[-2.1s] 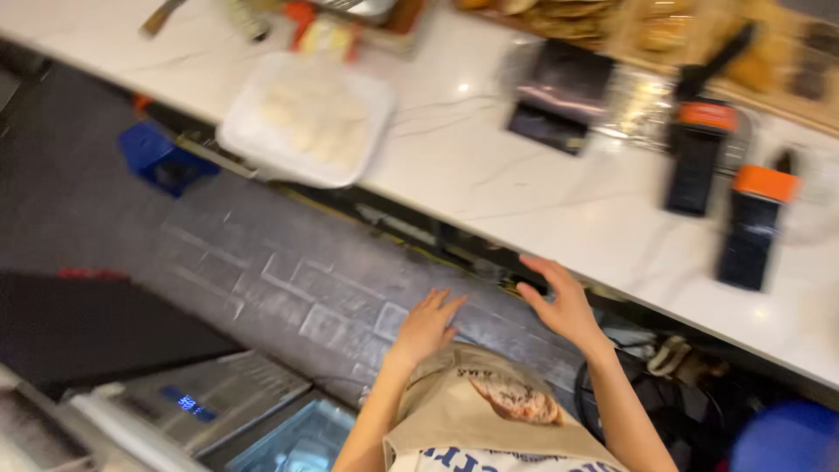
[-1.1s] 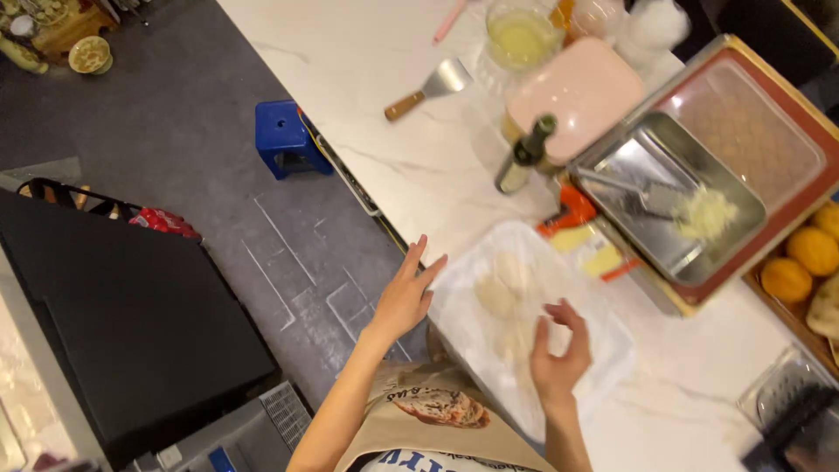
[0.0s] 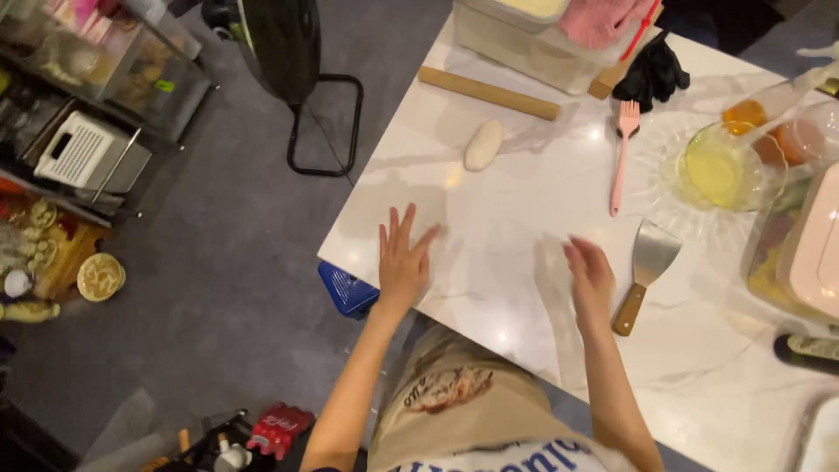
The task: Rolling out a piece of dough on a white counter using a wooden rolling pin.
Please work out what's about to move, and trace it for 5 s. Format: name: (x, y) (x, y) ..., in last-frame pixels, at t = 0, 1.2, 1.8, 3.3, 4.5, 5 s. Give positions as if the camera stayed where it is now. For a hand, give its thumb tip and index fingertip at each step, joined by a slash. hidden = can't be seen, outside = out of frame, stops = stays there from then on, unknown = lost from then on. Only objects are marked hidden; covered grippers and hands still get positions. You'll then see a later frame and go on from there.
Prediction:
wooden rolling pin: (489, 93) (489, 93) (489, 93) (471, 82) (461, 125) (462, 122)
oblong piece of white dough: (484, 144) (428, 110) (442, 100) (442, 116) (432, 116) (429, 113)
left hand: (424, 251)/(437, 226) (403, 119)/(416, 83) (420, 56)/(428, 49) (416, 33)/outside (423, 69)/(432, 56) (425, 67)/(429, 50)
right hand: (572, 246)/(572, 236) (461, 124)/(465, 113) (416, 115)/(427, 88) (425, 122)/(421, 128) stops

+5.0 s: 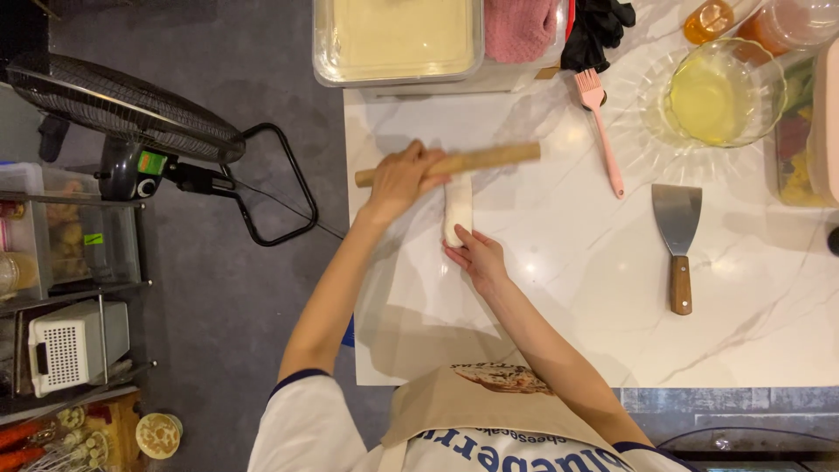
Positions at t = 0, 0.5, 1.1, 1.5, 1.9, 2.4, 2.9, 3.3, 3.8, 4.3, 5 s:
wooden rolling pin: (448, 165) (444, 168) (430, 184) (396, 319) (397, 356) (457, 334) (542, 350) (550, 377) (545, 369) (404, 234) (425, 201)
left hand: (449, 178)/(441, 156) (448, 174)/(447, 157) (433, 197)/(428, 173) (407, 312)/(411, 285) (419, 329)/(421, 306) (445, 312)/(447, 287) (509, 325)/(501, 298) (486, 356)/(478, 347) (461, 338)/(459, 314) (412, 222)/(398, 195) (436, 207)/(433, 178)
right hand: (458, 227)/(454, 229) (457, 227)/(454, 231) (458, 229)/(454, 232) (466, 214)/(459, 218) (487, 223)/(459, 240) (466, 290)/(465, 280) (517, 306)/(512, 294) (574, 312)/(573, 302) (589, 336)/(591, 330) (466, 265)/(475, 241) (447, 250)/(460, 207)

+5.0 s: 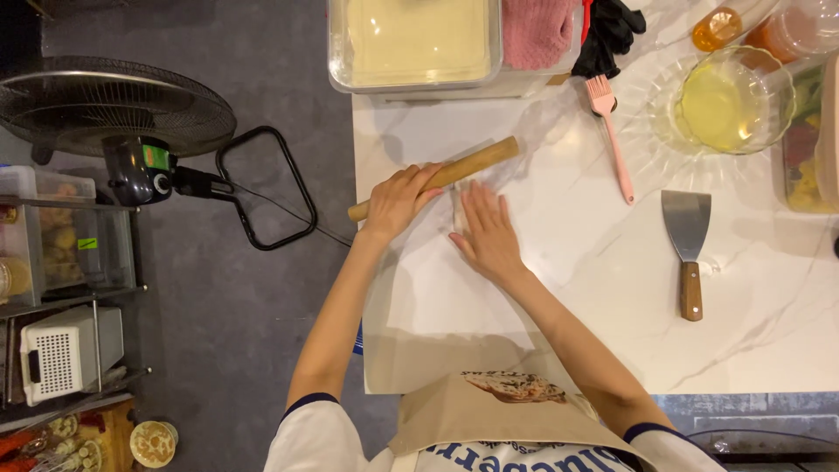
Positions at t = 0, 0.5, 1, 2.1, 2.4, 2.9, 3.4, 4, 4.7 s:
wooden rolling pin: (434, 178) (441, 196) (448, 163) (431, 202) (436, 194) (449, 189) (447, 166) (449, 184) (445, 155)
left hand: (440, 192)/(437, 162) (447, 206)/(450, 182) (456, 188)/(441, 157) (438, 218)/(425, 193) (442, 207)/(432, 183) (458, 201)/(462, 181) (469, 157)/(467, 122) (468, 158)/(453, 166) (467, 127)/(463, 112)
right hand: (450, 235)/(464, 192) (467, 256)/(474, 230) (482, 258)/(471, 255) (467, 218)/(467, 226) (472, 214)/(468, 220) (467, 249)/(475, 247) (466, 250)/(470, 252) stops

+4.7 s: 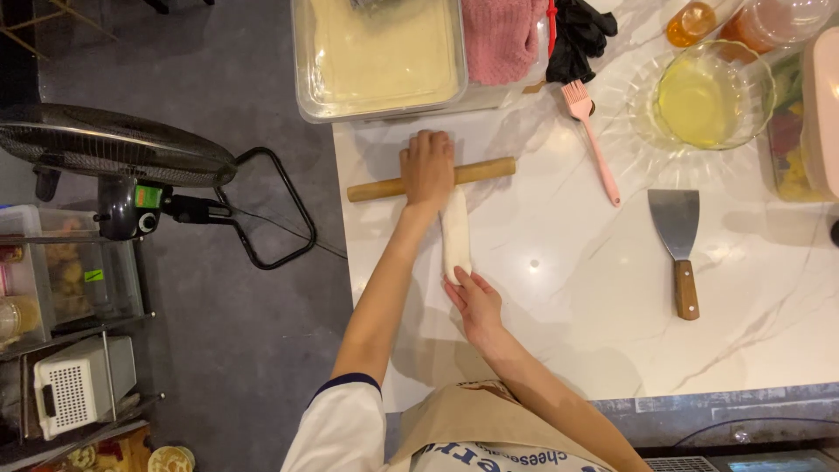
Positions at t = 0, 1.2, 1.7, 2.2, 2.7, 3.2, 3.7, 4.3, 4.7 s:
wooden rolling pin: (431, 180) (432, 167) (386, 240) (445, 306) (499, 316) (504, 315) (506, 341) (504, 338) (501, 329)
pink silicone pastry brush: (593, 142) (593, 142) (593, 142) (593, 142) (594, 127) (607, 232) (640, 117) (625, 100) (645, 156)
left hand: (451, 152)/(445, 137) (434, 180)/(427, 162) (385, 257)/(372, 240) (447, 315)/(437, 297) (494, 325)/(495, 307) (473, 336)/(465, 309) (474, 329)/(470, 310) (476, 331)/(475, 314) (470, 343)/(465, 317)
right hand: (460, 272)/(460, 271) (460, 271)/(462, 272) (466, 266)/(466, 267) (571, 275)/(572, 248) (594, 144)/(602, 140) (607, 244)/(615, 229) (649, 128)/(642, 122) (636, 115)/(634, 109) (645, 161)/(638, 157)

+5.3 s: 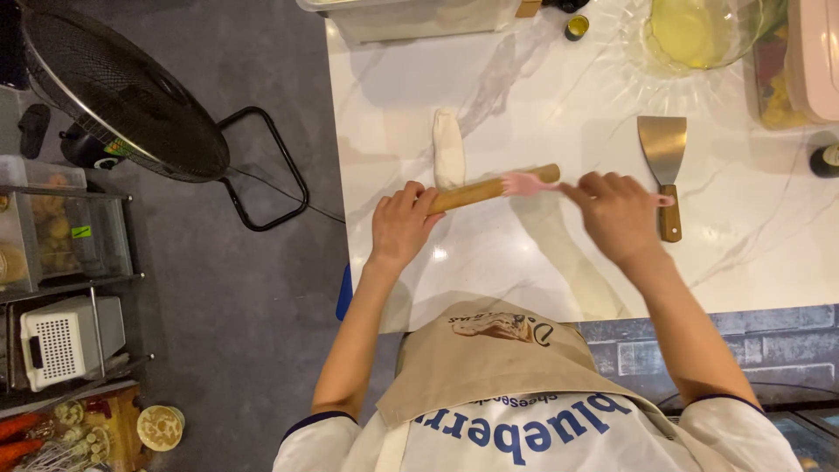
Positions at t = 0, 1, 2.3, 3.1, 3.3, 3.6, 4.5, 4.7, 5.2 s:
wooden rolling pin: (472, 194) (451, 184) (439, 181) (501, 220) (517, 215) stops
pink silicone pastry brush: (577, 191) (564, 181) (617, 38) (617, 45) (617, 45) hidden hidden hidden hidden
clear lidded dough container topped with a gray cloth: (367, 4) (367, 4) (367, 4) (367, 4) (367, 4) outside outside outside outside
left hand: (441, 218)/(436, 194) (425, 210)/(422, 186) (391, 212)/(392, 197) (469, 246)/(463, 223) (444, 180)/(431, 163) outside outside outside outside
right hand: (584, 197)/(562, 188) (567, 190)/(551, 180) (617, 61)/(623, 47) (586, 172)/(586, 157) (586, 130)/(588, 116) outside outside outside outside

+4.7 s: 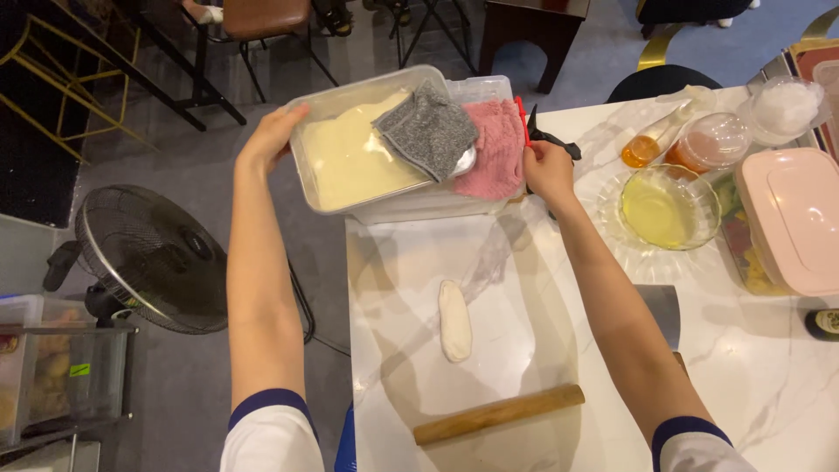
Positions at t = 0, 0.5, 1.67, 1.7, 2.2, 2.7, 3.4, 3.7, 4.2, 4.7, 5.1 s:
clear lidded dough container topped with a gray cloth: (378, 139) (408, 129) (402, 127) (403, 127) (384, 105) (350, 166) (369, 168) (378, 156) stops
pink cloth: (494, 148) (494, 148) (504, 158) (504, 157) (496, 134) (432, 87) (401, 73) (422, 68) stops
clear plastic storage bin lid: (446, 147) (446, 147) (428, 147) (427, 147) (408, 123) (371, 171) (381, 169) (389, 158) stops
left hand: (305, 107)/(311, 111) (332, 75)/(331, 88) (313, 138)/(330, 154) (319, 139)/(335, 156) (291, 123)/(293, 127) (346, 238)/(305, 245) (410, 234)/(358, 266) (355, 269)/(334, 277) (335, 343)/(308, 328) (369, 351)/(345, 328) (402, 368)/(389, 346)
right hand: (526, 146)/(529, 144) (552, 132)/(556, 122) (507, 132)/(529, 116) (508, 132)/(528, 116) (499, 111)/(530, 84) (416, 79)/(398, 49) (389, 66)/(383, 42) (470, 100)/(475, 96) (488, 144)/(486, 143) (478, 166)/(468, 158) (477, 187)/(468, 185)

